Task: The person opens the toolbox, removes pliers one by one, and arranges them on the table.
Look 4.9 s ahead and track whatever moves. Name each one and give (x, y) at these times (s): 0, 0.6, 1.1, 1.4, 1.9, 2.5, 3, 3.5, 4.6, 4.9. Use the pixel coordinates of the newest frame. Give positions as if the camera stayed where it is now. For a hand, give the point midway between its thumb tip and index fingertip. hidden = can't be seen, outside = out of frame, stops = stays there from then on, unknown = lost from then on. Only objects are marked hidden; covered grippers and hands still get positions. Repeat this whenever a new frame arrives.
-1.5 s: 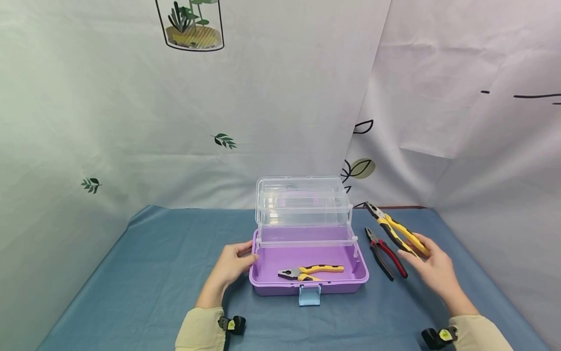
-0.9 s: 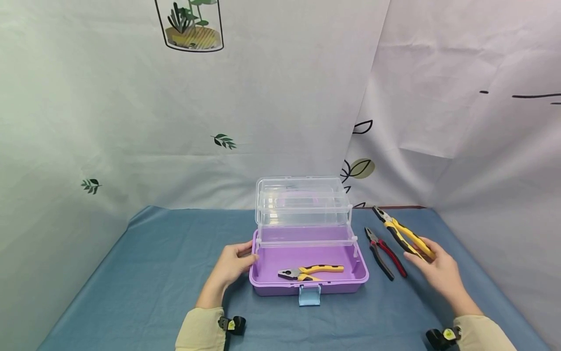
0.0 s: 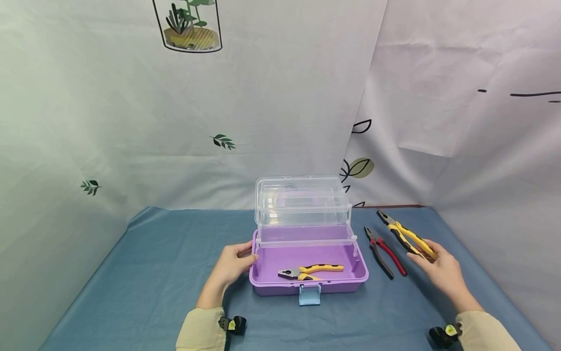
yellow and black pliers: (405, 234) (404, 236) (403, 238) (402, 239) (402, 239) (400, 240) (398, 240) stops
right hand: (416, 250) (416, 252) (415, 253) (414, 253) (414, 252) (412, 254) (411, 257) (409, 259) (408, 257) (403, 254)

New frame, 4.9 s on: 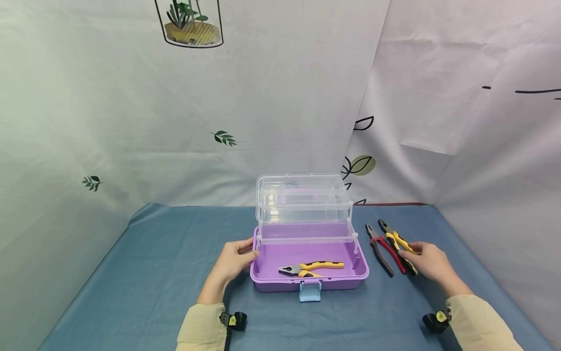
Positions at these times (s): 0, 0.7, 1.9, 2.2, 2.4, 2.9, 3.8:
right hand: (404, 252) (389, 247) (370, 242) (367, 242) (365, 243) (355, 242) (340, 252)

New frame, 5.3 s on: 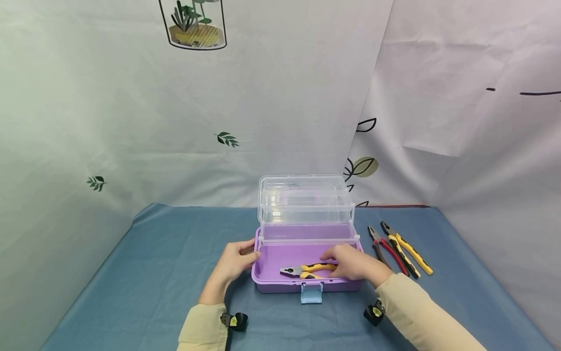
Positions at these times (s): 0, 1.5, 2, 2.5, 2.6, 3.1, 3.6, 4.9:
yellow and black pliers: (310, 271) (310, 271) (310, 270) (309, 269) (310, 271) (313, 272) (313, 274) (319, 261)

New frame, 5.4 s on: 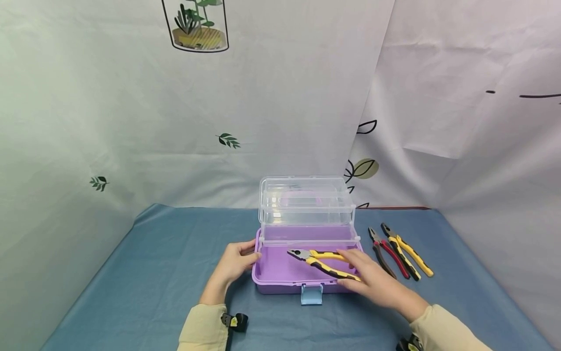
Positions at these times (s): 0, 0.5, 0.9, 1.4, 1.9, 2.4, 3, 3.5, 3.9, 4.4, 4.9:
yellow and black pliers: (323, 261) (328, 261) (333, 258) (337, 258) (347, 254) (356, 251) (368, 248) (378, 246) (389, 244) (396, 241) (404, 239)
right hand: (334, 268) (341, 270) (348, 270) (354, 270) (362, 267) (370, 265) (383, 262) (393, 260) (403, 258) (408, 255) (416, 254)

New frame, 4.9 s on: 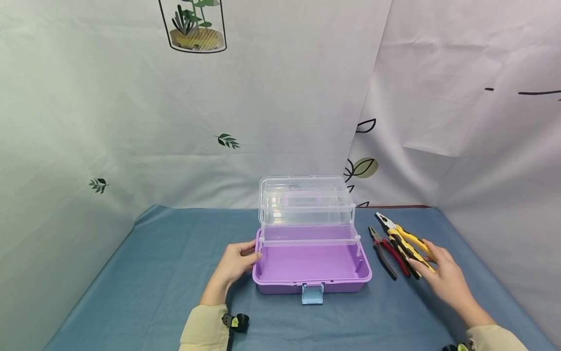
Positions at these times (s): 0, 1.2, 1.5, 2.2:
yellow and black pliers: (404, 238) (421, 235) (423, 237) (420, 240)
right hand: (417, 253) (434, 248) stops

